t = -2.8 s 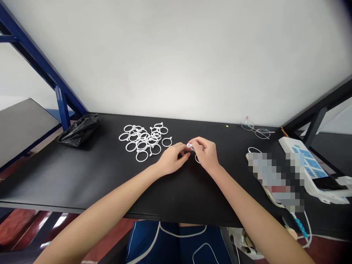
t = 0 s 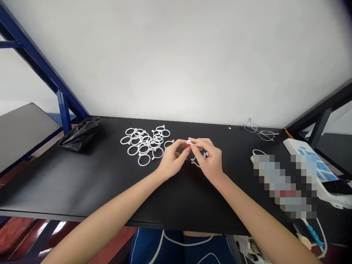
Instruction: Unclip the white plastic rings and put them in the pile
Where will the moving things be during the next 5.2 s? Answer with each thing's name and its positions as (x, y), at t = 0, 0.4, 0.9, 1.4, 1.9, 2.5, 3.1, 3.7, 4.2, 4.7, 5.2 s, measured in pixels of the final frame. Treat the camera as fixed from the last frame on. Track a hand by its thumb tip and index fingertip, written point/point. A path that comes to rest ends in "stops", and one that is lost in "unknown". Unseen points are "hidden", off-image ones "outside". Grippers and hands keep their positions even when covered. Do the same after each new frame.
white plastic ring: (188, 144) (187, 146) (186, 147) (184, 148) (182, 151) (186, 154) (185, 154) (169, 146) hidden hidden hidden
left hand: (191, 148)/(193, 145) (188, 145)/(190, 147) (188, 144)/(188, 151) (185, 143)/(188, 153) (189, 147)/(188, 150) (185, 147)/(186, 160) (188, 146)/(182, 165) (172, 142)/(174, 141) (164, 139)/(174, 138) (172, 134)/(179, 141) (190, 144)/(197, 150)
right hand: (193, 145)/(189, 150) (189, 149)/(190, 153) (188, 150)/(188, 152) (186, 152)/(187, 149) (188, 152)/(190, 150) (190, 153)/(193, 164) (189, 153)/(195, 163) (185, 157)/(196, 163) (187, 161)/(185, 163) (191, 155)/(184, 157) (189, 155)/(185, 164)

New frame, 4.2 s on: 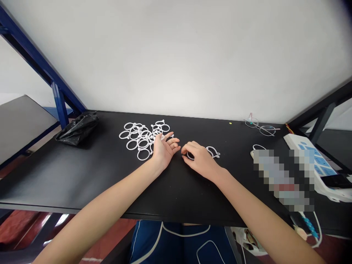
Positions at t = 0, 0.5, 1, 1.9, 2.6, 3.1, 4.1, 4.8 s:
white plastic ring: (191, 155) (193, 153) (190, 151) (184, 147) (181, 149) (180, 149) (179, 145) (183, 144)
left hand: (163, 134)/(173, 132) (172, 128)/(178, 136) (190, 138)/(197, 144) (188, 138)/(185, 150) (188, 140)/(184, 151) (183, 135)/(179, 150) (179, 127)/(184, 143) (182, 134)/(185, 150)
right hand: (187, 156)/(184, 158) (190, 150)/(184, 152) (188, 149)/(184, 158) (193, 144)/(188, 145) (188, 144)/(186, 145) (187, 145)/(184, 146) (188, 144)/(187, 145) (188, 144)/(189, 149)

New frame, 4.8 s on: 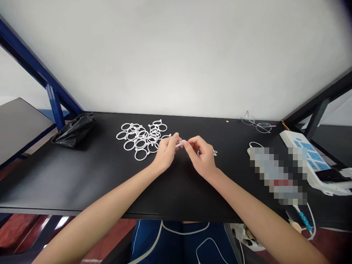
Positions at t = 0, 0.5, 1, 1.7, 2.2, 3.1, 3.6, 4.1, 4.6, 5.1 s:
white plastic ring: (179, 144) (180, 147) (180, 147) (173, 140) (169, 139) (168, 139) hidden hidden hidden hidden
left hand: (178, 133)/(182, 149) (178, 141)/(179, 152) (179, 142)/(180, 153) (170, 125)/(181, 142) (161, 125)/(175, 139) (167, 130)/(176, 138) (167, 132)/(176, 138) (169, 132)/(176, 138) (170, 132)/(177, 139) (174, 133)/(179, 139)
right hand: (184, 143)/(186, 148) (186, 145)/(191, 157) (186, 145)/(188, 157) (181, 148)/(193, 156) (183, 148)/(194, 155) (188, 144)/(195, 151) (189, 146)/(192, 148) (196, 148)/(192, 147) (195, 146)/(191, 148) (190, 138)/(191, 145)

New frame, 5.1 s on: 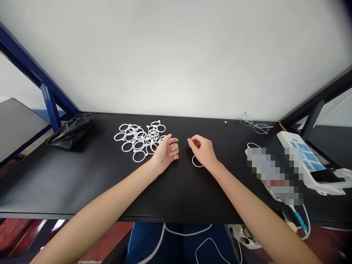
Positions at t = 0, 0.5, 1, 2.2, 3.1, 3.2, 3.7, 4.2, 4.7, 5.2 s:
white plastic ring: (197, 161) (197, 161) (191, 161) (187, 156) (186, 152) (185, 150) (184, 151) (186, 148) (189, 148) (189, 147)
left hand: (173, 134)/(177, 140) (188, 146)/(185, 149) (186, 159)/(193, 155) (189, 156)/(188, 155) (186, 148)/(186, 148) (185, 146)/(185, 146) (184, 143)/(183, 144) (189, 146)/(187, 149) (188, 146)/(190, 154) (190, 145)/(190, 150)
right hand: (188, 139)/(190, 146) (215, 125)/(206, 131) (203, 124)/(207, 135) (236, 120)/(233, 129) (184, 145)/(183, 142) (183, 148)/(183, 142) (192, 147)/(192, 144) (192, 144)/(193, 144) (195, 143)/(196, 153) (195, 142)/(197, 153)

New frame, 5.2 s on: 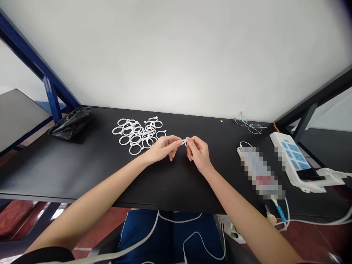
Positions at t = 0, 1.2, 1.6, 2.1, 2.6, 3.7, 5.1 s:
white plastic ring: (181, 142) (166, 141) hidden hidden hidden hidden hidden
white plastic ring: (189, 145) (189, 145) (184, 143) (182, 139) (179, 142) (177, 146) (177, 144)
left hand: (183, 140)/(184, 146) (172, 143)/(168, 137) (179, 143)/(177, 136) (182, 147)/(180, 146) (179, 143)/(174, 149) (185, 145)/(174, 157) (178, 146)/(174, 156)
right hand: (188, 137)/(190, 148) (183, 156)/(177, 144) (179, 148)/(181, 140) (180, 145)/(186, 134) (181, 144)/(184, 139) (185, 141)/(189, 153) (179, 142)/(182, 154)

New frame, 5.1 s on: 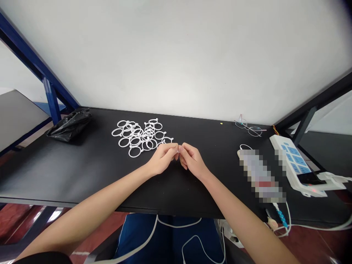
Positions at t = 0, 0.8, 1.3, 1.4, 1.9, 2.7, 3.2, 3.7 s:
pile of white plastic rings: (140, 136) (140, 136) (140, 136) (140, 136) (140, 136) (140, 136) (143, 134) (170, 138)
left hand: (177, 149)/(174, 159) (171, 150)/(171, 154) (172, 148)/(173, 153) (173, 145)/(174, 147) (162, 131)/(163, 135) (129, 119)/(125, 114) (139, 129)/(136, 121) (167, 130)/(166, 124)
right hand: (178, 145)/(181, 156) (175, 149)/(181, 160) (176, 146)/(183, 159) (181, 142)/(185, 156) (191, 135)/(191, 148) (174, 134)/(177, 128) (138, 136)/(145, 123) (167, 137)/(169, 129)

